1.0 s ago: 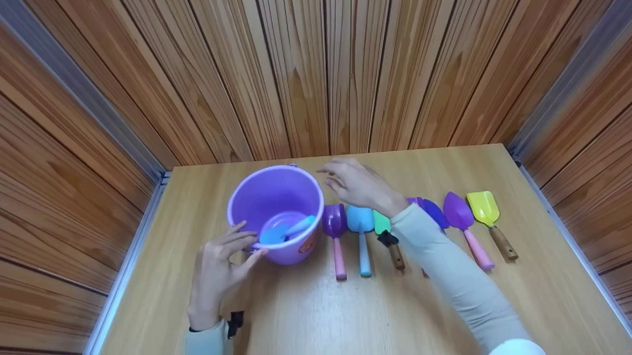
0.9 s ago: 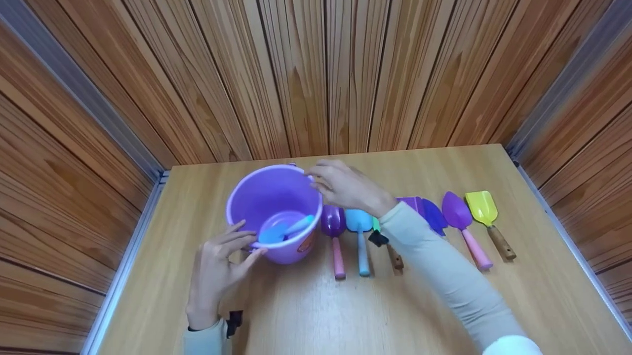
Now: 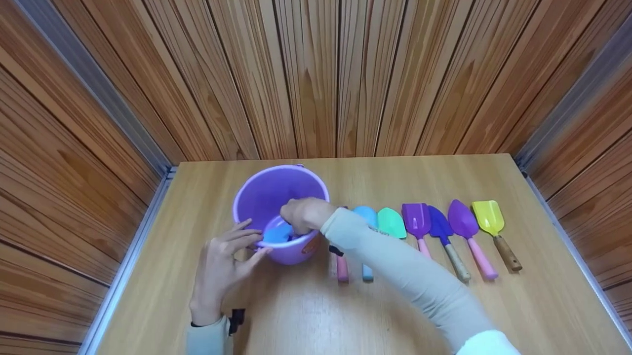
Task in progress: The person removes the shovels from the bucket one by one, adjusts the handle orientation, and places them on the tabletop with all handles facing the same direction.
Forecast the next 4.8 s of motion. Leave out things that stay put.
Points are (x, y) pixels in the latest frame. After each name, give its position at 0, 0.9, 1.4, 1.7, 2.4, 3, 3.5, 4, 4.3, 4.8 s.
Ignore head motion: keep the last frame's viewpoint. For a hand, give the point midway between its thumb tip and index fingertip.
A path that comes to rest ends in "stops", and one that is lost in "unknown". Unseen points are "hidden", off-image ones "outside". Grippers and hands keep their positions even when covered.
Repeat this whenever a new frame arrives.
light blue pointed toy shovel: (283, 232) (282, 228) (280, 211) (285, 202) (314, 182) (367, 180) (412, 186) (449, 192) (474, 200) (501, 216)
right hand: (297, 230) (299, 221) (301, 210) (311, 208) (343, 193) (393, 196) (432, 203) (467, 211) (489, 218) (515, 235)

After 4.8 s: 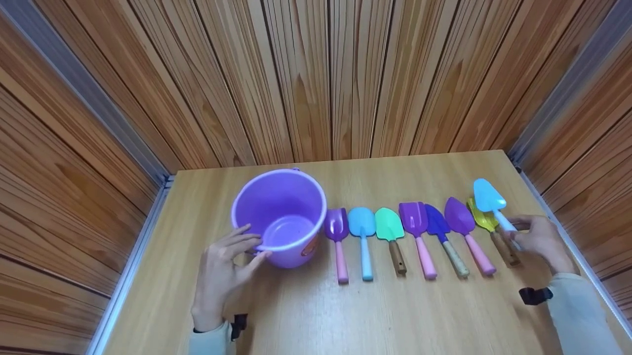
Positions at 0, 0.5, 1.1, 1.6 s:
light blue pointed toy shovel: (496, 211) (516, 221) (521, 225) (521, 224)
right hand: (511, 230) (533, 239) (541, 243) (540, 242)

